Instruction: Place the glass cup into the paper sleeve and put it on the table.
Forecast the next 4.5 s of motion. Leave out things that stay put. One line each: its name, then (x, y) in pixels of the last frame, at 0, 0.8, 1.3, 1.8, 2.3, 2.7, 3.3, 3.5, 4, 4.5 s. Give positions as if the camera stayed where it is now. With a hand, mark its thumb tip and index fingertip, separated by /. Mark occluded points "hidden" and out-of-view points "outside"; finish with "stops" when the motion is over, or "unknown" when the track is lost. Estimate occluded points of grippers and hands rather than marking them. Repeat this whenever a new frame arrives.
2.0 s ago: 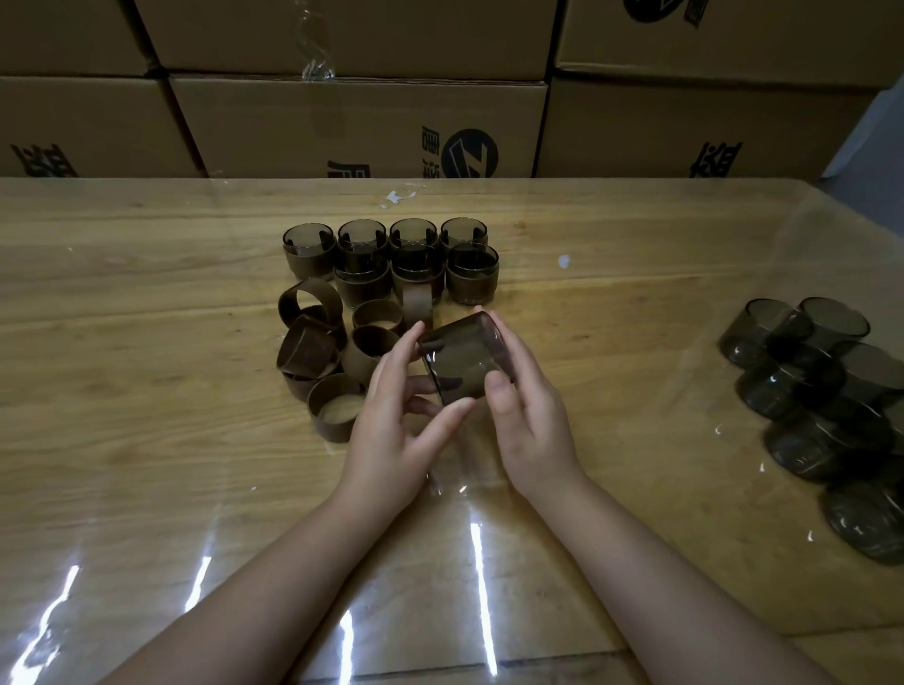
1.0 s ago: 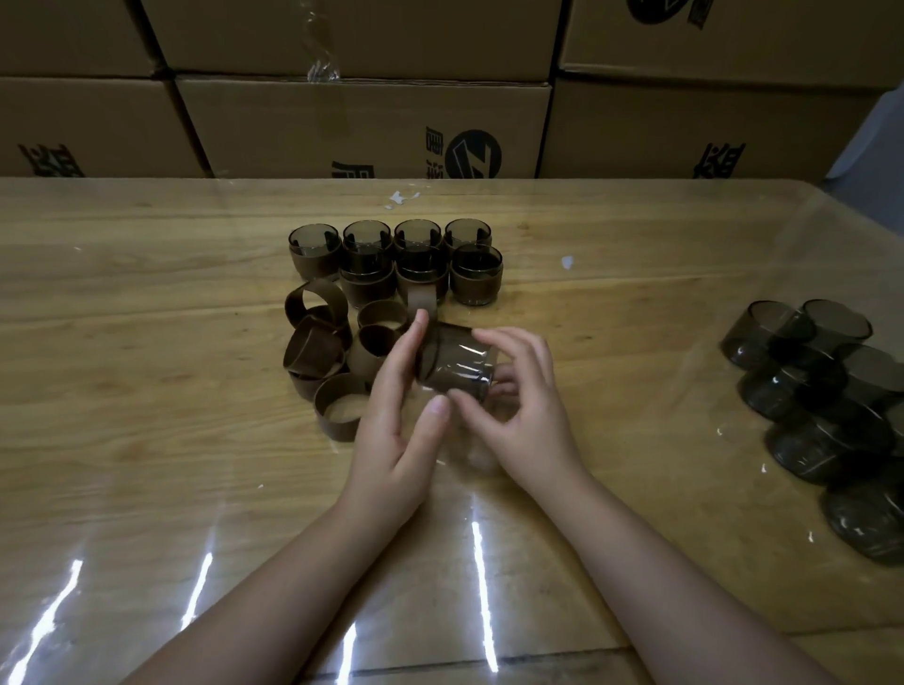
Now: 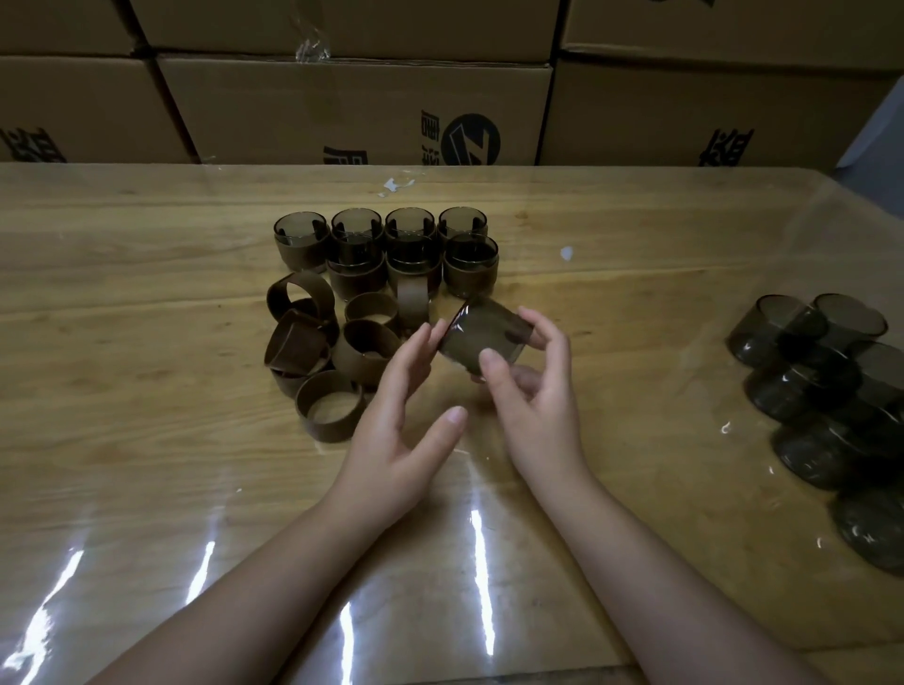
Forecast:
smoky glass cup: (484, 338) (464, 361) (442, 375) (444, 377) (453, 403) (462, 369) (461, 378) (466, 377) (486, 382) (458, 382)
left hand: (468, 397)/(432, 324) (473, 407)/(433, 319) (474, 413)/(422, 319) (438, 373)/(430, 339) (435, 367)/(446, 380) (426, 353)/(454, 352) (434, 333)/(488, 349) (462, 347)/(470, 352) (505, 379)/(481, 350) (428, 330)/(486, 373)
right hand: (484, 356)/(512, 306) (470, 361)/(474, 328) (491, 353)/(429, 381) (444, 396)/(461, 339) (436, 402)/(433, 342) (472, 367)/(481, 320) (452, 398)/(469, 324) (471, 377)/(477, 319) (520, 347)/(477, 351) (437, 411)/(462, 333)

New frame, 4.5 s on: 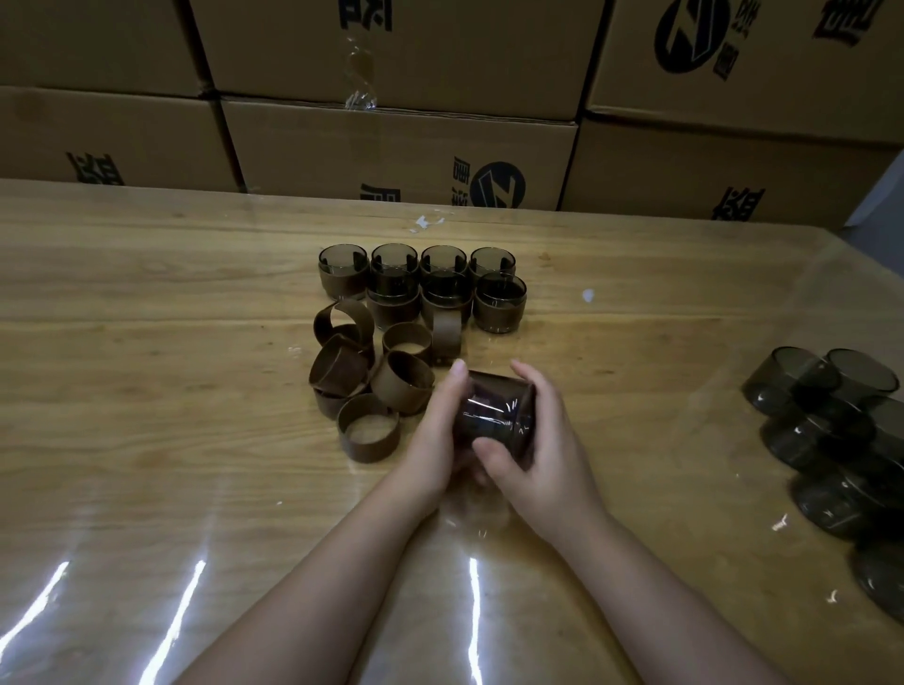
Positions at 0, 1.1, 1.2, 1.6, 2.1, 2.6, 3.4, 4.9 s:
smoky glass cup: (494, 412) (507, 403) (512, 396) (470, 377) (491, 378) (490, 381) (498, 398) (494, 396)
brown paper sleeve: (446, 335) (446, 335) (446, 335) (446, 328) (543, 352) (510, 370) (526, 406) (510, 396)
left hand: (470, 362)/(518, 405) (546, 443)/(497, 385) (542, 429)/(505, 385) (424, 356)/(503, 392) (504, 400)/(483, 360) (481, 370)/(484, 349) (522, 409)/(503, 360) (508, 401)/(494, 363)
right hand: (476, 439)/(501, 367) (526, 387)/(502, 352) (573, 352)/(528, 345) (465, 364)/(450, 346) (537, 379)/(560, 352) (544, 400)/(525, 396) (579, 391)/(537, 397) (534, 378)/(490, 364)

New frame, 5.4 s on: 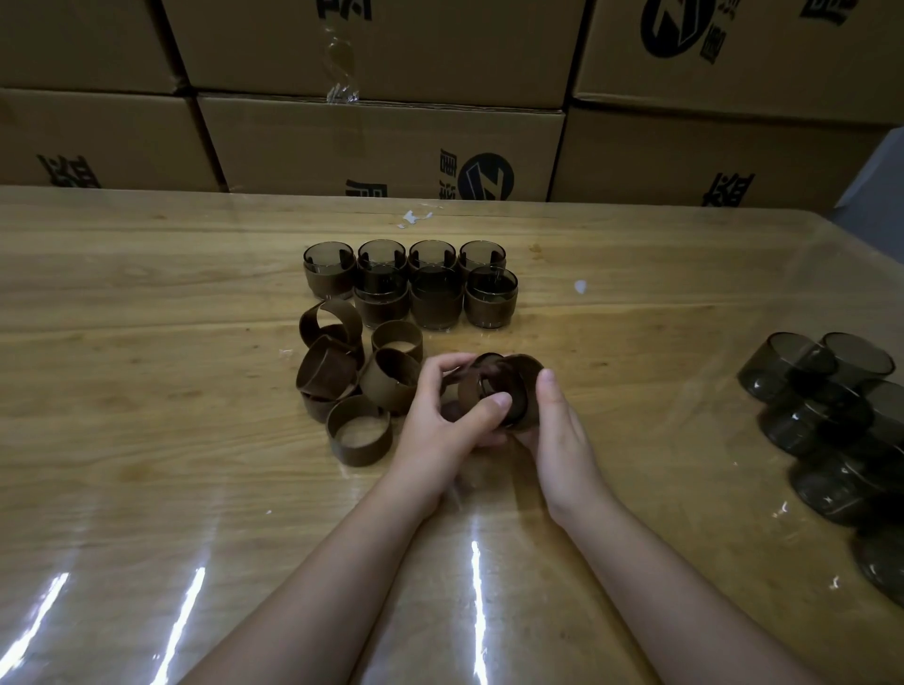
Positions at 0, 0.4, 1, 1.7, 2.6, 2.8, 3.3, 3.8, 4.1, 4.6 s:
smoky glass cup: (483, 394) (485, 393) (489, 394) (489, 395) (488, 388) (487, 387) (496, 399) (504, 378) stops
brown paper sleeve: (508, 391) (509, 390) (503, 394) (489, 419) (486, 412) (486, 411) (489, 410) (504, 373) (504, 375) (502, 381)
left hand: (505, 401)/(482, 360) (510, 402)/(483, 357) (519, 404)/(489, 359) (460, 351)/(524, 362) (450, 352)/(512, 358) (446, 351)/(506, 358) (475, 371)/(482, 367) (483, 386)/(478, 350) (488, 373)/(478, 343) (484, 377)/(480, 347)
right hand: (534, 369)/(486, 367) (540, 369)/(489, 372) (534, 370)/(495, 374) (519, 363)/(486, 355) (529, 360)/(478, 355) (526, 361)/(478, 358) (471, 422)/(483, 340) (529, 362)/(514, 327) (519, 370)/(504, 338) (520, 368)/(492, 347)

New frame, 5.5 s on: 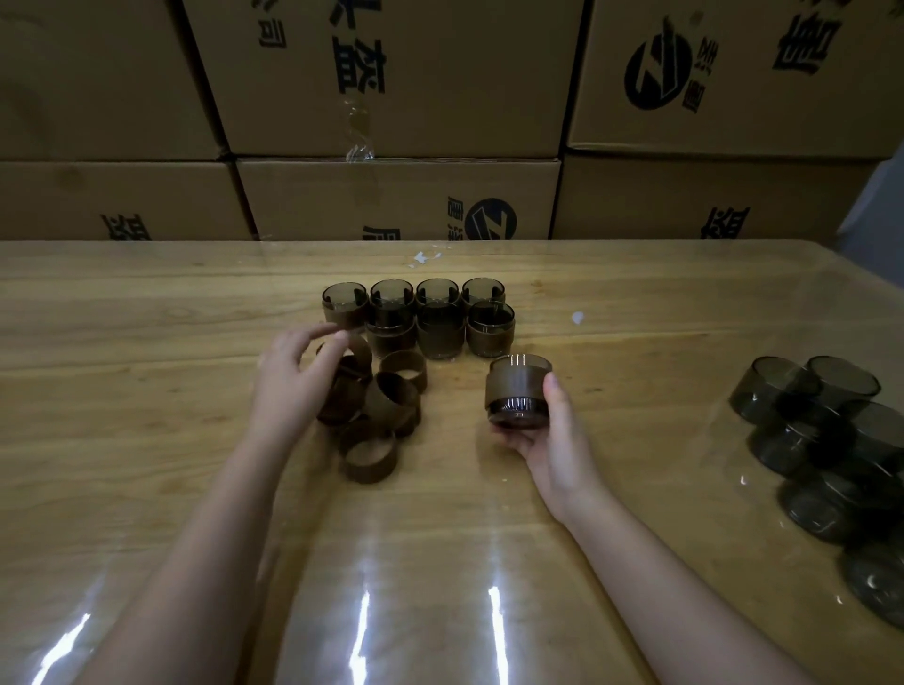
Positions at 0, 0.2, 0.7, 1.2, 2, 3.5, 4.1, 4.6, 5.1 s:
smoky glass cup: (518, 391) (515, 391) (517, 388) (528, 378) (336, 321) (337, 337) stops
brown paper sleeve: (518, 384) (515, 384) (517, 383) (527, 378) (343, 330) (337, 347) stops
brown paper sleeve: (367, 451) (367, 451) (429, 471) (446, 480) stops
brown paper sleeve: (350, 353) (362, 351) (438, 358) stops
brown paper sleeve: (342, 393) (344, 391) (427, 391) stops
brown paper sleeve: (334, 426) (334, 426) (421, 425) stops
brown paper sleeve: (403, 370) (403, 370) (477, 364) stops
brown paper sleeve: (391, 403) (391, 403) (467, 422) (487, 425) (476, 424) stops
left hand: (339, 334)/(341, 327) (345, 354)/(351, 330) (432, 358)/(424, 335) (496, 379)/(496, 337) (337, 342)/(329, 330) (315, 379)/(325, 373) (388, 380)/(388, 389) (389, 413)/(389, 438) (389, 415)/(388, 439)
right hand: (541, 378)/(509, 376) (539, 377)/(506, 377) (536, 371)/(512, 371) (551, 364)/(521, 364) (532, 384)/(502, 382) (526, 388)/(502, 385) (535, 400)/(515, 397) (673, 389)/(696, 377) (688, 383)/(716, 396)

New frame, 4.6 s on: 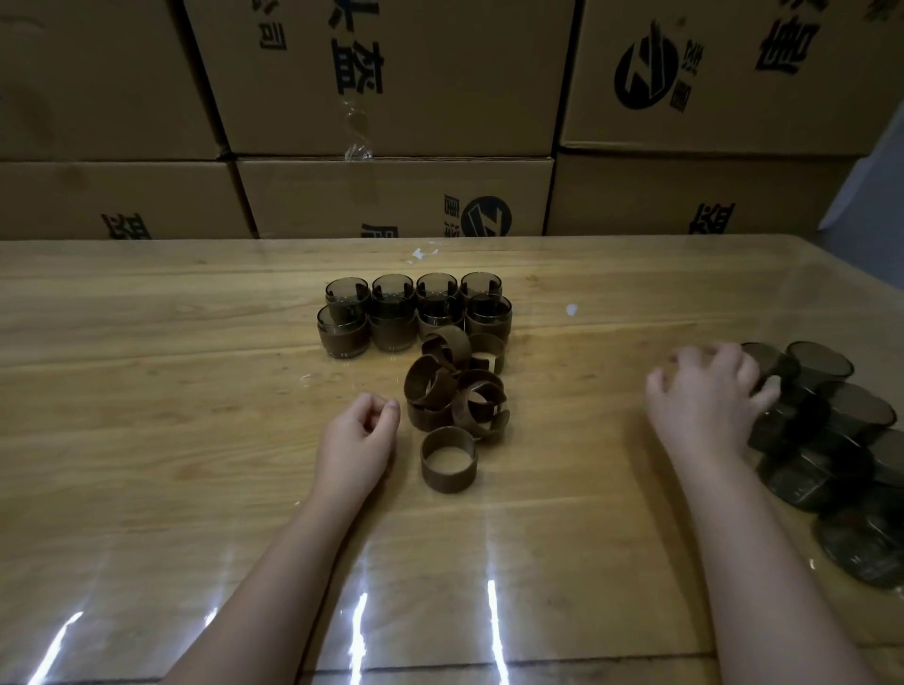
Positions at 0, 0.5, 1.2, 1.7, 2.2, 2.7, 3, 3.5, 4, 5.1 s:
smoky glass cup: (753, 371) (739, 363) (442, 358) (431, 361) (424, 357) (450, 380) (429, 361) (427, 358) (443, 374) (440, 370)
left hand: (394, 400)/(394, 423) (394, 402)/(394, 424) (403, 370)/(422, 370) (429, 382)/(426, 354) (428, 391)/(399, 340) (434, 408)/(426, 347) (418, 390)/(411, 344) (427, 396)/(403, 336) (434, 406)/(424, 343) (430, 398)/(419, 342)
right hand: (662, 372)/(683, 362) (676, 368)/(702, 380) (476, 400)/(454, 382) (474, 408)/(472, 362) (458, 413)/(466, 357) (470, 399)/(478, 345) (466, 402)/(468, 353) (463, 404)/(461, 359) (478, 394)/(480, 349) (471, 400)/(477, 349)

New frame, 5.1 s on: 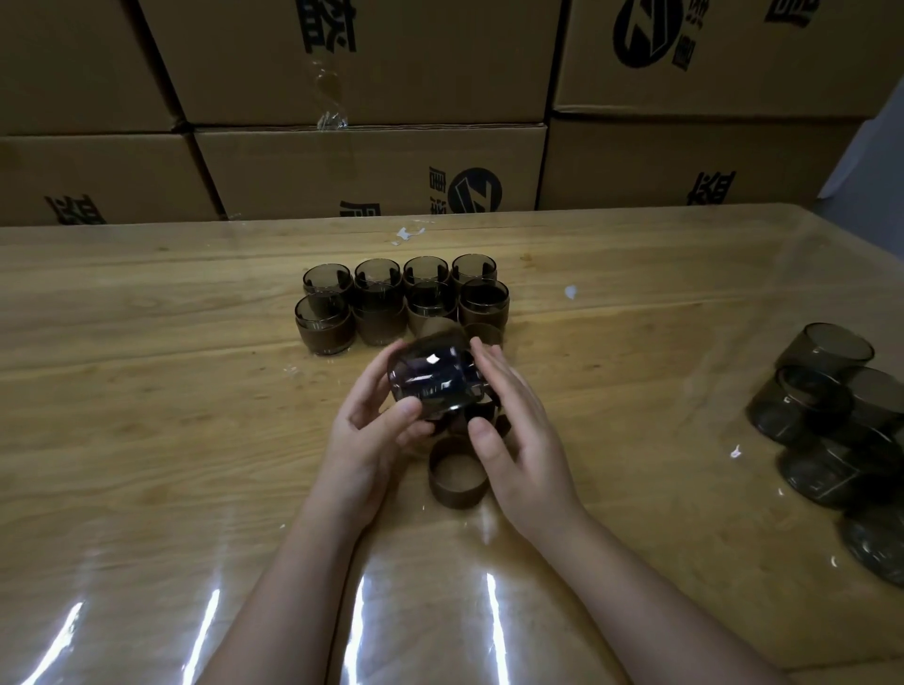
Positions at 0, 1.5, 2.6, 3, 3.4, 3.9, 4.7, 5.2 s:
smoky glass cup: (436, 376) (449, 378) (416, 408) (419, 410) (443, 427) (464, 439) (464, 434) (467, 419)
left hand: (426, 408)/(410, 342) (454, 404)/(415, 338) (413, 388)/(419, 363) (371, 366)/(439, 408) (412, 395)/(438, 389) (481, 435)/(454, 384) (456, 414)/(460, 382) (485, 429)/(438, 361)
right hand: (472, 409)/(476, 348) (465, 415)/(460, 408) (440, 440)/(429, 435) (439, 441)/(435, 427) (427, 460)/(455, 376) (485, 414)/(461, 395) (465, 432)/(461, 396) (482, 401)/(446, 369)

